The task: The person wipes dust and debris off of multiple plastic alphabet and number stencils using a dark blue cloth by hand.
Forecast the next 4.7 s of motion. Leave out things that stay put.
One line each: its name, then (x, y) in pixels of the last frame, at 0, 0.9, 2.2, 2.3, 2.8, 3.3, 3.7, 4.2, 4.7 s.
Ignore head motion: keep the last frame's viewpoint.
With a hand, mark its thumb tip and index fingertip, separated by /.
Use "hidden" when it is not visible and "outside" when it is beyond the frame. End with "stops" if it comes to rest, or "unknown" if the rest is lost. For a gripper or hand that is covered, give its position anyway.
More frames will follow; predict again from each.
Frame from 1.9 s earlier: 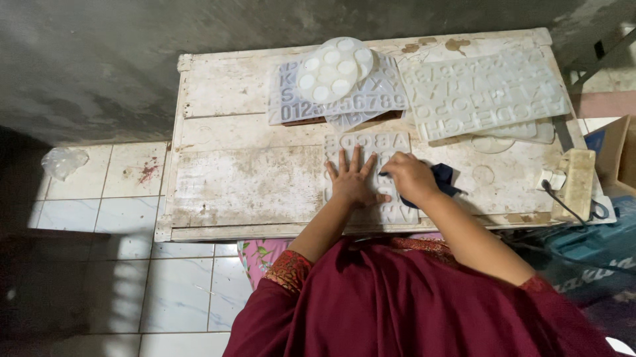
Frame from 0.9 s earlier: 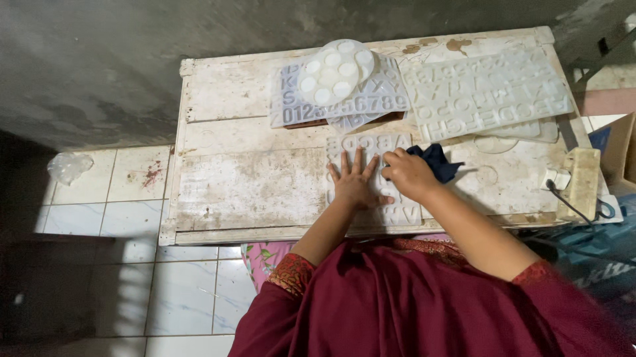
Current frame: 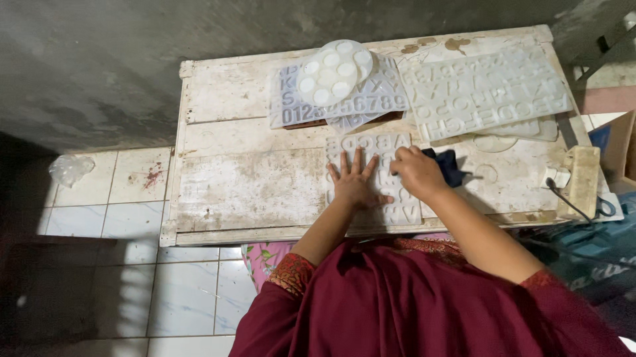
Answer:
dark blue cloth: (446, 167) (443, 186) (421, 173) (424, 173) (427, 184) (427, 187) (426, 187) (431, 192) (432, 193)
left hand: (392, 201)/(376, 155) (385, 201)/(376, 155) (373, 211)/(376, 193) (373, 211)/(377, 191) (372, 211)/(376, 191) (372, 211)/(376, 191) (371, 211)/(374, 192) (345, 190)/(343, 173) (356, 178)/(346, 167)
right hand: (402, 173)/(396, 174) (395, 177)/(388, 174) (369, 182)/(369, 183) (372, 178)/(370, 180) (374, 180)/(379, 180) (374, 178)/(371, 168) (375, 181)/(378, 182) (376, 191)/(376, 181) (383, 192)/(377, 187)

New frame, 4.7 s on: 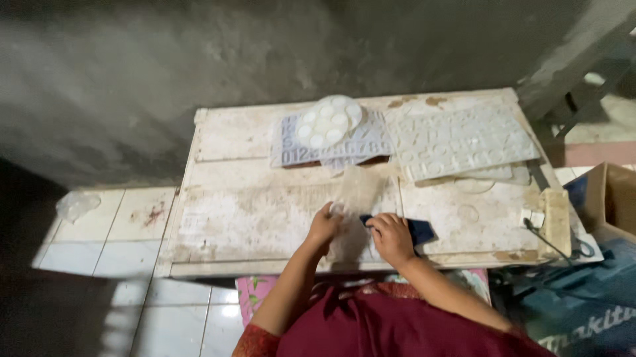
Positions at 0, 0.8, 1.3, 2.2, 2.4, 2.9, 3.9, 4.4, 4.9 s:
dark blue cloth: (418, 231) (437, 217) (428, 233) (433, 215) (431, 215) (422, 228) (427, 239) (373, 210) (415, 210)
small translucent alphabet stencil: (357, 207) (377, 203) (370, 214) (372, 217) (370, 220) (367, 211) (377, 212) (379, 216) (376, 208)
left hand: (346, 215)/(338, 206) (377, 203)/(382, 197) (359, 218)/(361, 213) (363, 215)/(364, 208) (361, 214)/(362, 206) (364, 215)/(367, 210) (374, 231)/(379, 204) (369, 235)/(381, 221) (369, 225)/(376, 208)
right hand: (373, 230)/(367, 225) (387, 200)/(387, 193) (378, 226)/(379, 219) (389, 228)/(382, 228) (388, 222)/(381, 219) (375, 216)/(375, 209) (373, 221)/(378, 216) (375, 215)/(374, 210) (380, 220)/(376, 219)

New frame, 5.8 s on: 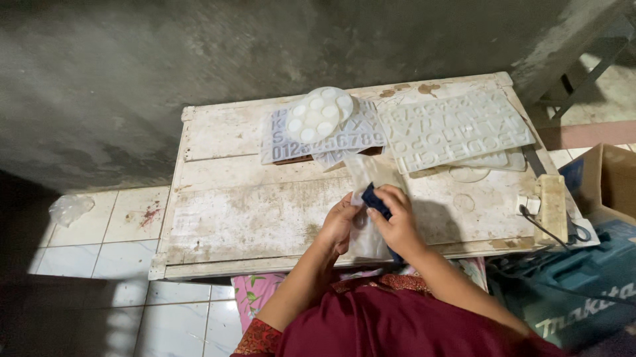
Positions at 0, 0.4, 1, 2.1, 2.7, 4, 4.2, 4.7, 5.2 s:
dark blue cloth: (377, 202) (395, 213) (388, 206) (399, 210) (399, 217) (378, 214) (399, 219) (376, 218) (391, 211)
small translucent alphabet stencil: (372, 206) (371, 206) (375, 194) (378, 186) (368, 196) (368, 191) (367, 193) (369, 196) (363, 193)
left hand: (362, 208)/(366, 195) (358, 207)/(361, 193) (350, 192)/(368, 196) (361, 187)/(375, 187) (351, 192)/(358, 185) (355, 199)/(356, 189) (349, 200)/(349, 191) (339, 194)/(349, 193) (365, 217)/(374, 222)
right hand: (370, 208)/(374, 194) (389, 192)/(389, 186) (365, 215)/(367, 206) (363, 213)/(361, 198) (397, 193)/(397, 190) (368, 219)/(374, 210) (367, 224)/(372, 215) (364, 232)/(371, 212) (367, 222)/(370, 210)

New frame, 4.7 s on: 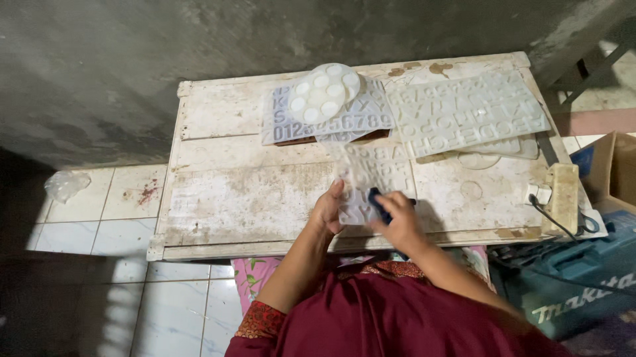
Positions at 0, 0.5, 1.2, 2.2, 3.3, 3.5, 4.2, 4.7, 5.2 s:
dark blue cloth: (381, 204) (396, 198) (379, 186) (386, 191) (411, 205) (406, 203) (411, 207) (422, 212) (403, 224)
left hand: (343, 178)/(353, 177) (370, 203)/(378, 208) (360, 199)/(361, 202) (368, 190)/(365, 190) (368, 192)/(365, 200) (363, 194)/(362, 200) (360, 191)/(358, 195) (363, 187)/(362, 191) (363, 195)/(360, 196)
right hand: (368, 218)/(376, 198) (371, 209)/(375, 197) (375, 193)/(377, 181) (382, 194)/(390, 194) (380, 207)/(378, 204) (378, 208)/(377, 204) (410, 184)/(409, 179) (382, 205)/(383, 201) (390, 191)/(388, 189)

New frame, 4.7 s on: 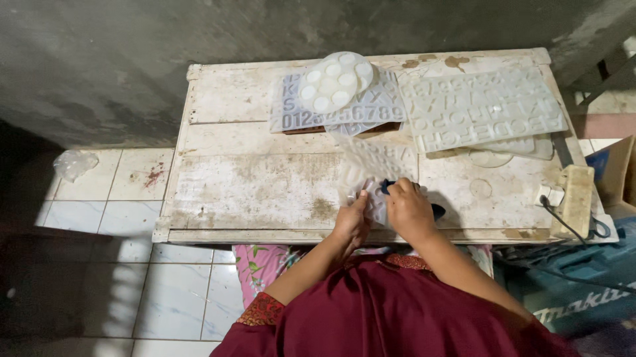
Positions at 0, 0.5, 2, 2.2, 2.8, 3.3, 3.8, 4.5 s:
dark blue cloth: (429, 208) (409, 219) (407, 180) (432, 154) (398, 164) (405, 161) (398, 162) (408, 171)
right hand: (389, 199)/(390, 195) (398, 185)/(396, 183) (418, 196)/(404, 177) (458, 157)/(452, 146) (383, 191)/(382, 183) (396, 185)/(392, 177) (388, 188)/(382, 183) (384, 194)/(386, 187)

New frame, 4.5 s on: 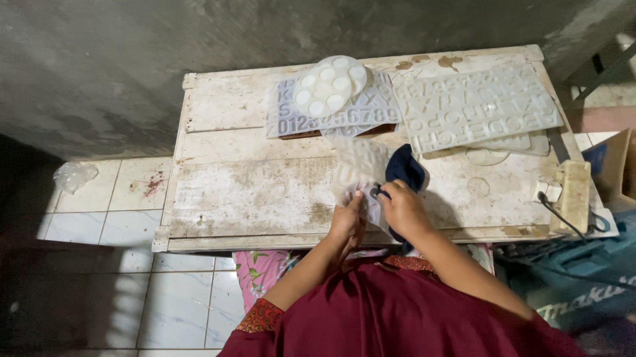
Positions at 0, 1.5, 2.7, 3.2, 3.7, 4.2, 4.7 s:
dark blue cloth: (403, 172) (449, 179) (426, 201) (404, 205) (426, 203) stops
right hand: (381, 196)/(383, 189) (398, 170)/(407, 163) (385, 204)/(376, 196) (412, 186)/(407, 173) (383, 202)/(374, 194) (392, 196)/(385, 193) (382, 210)/(378, 202)

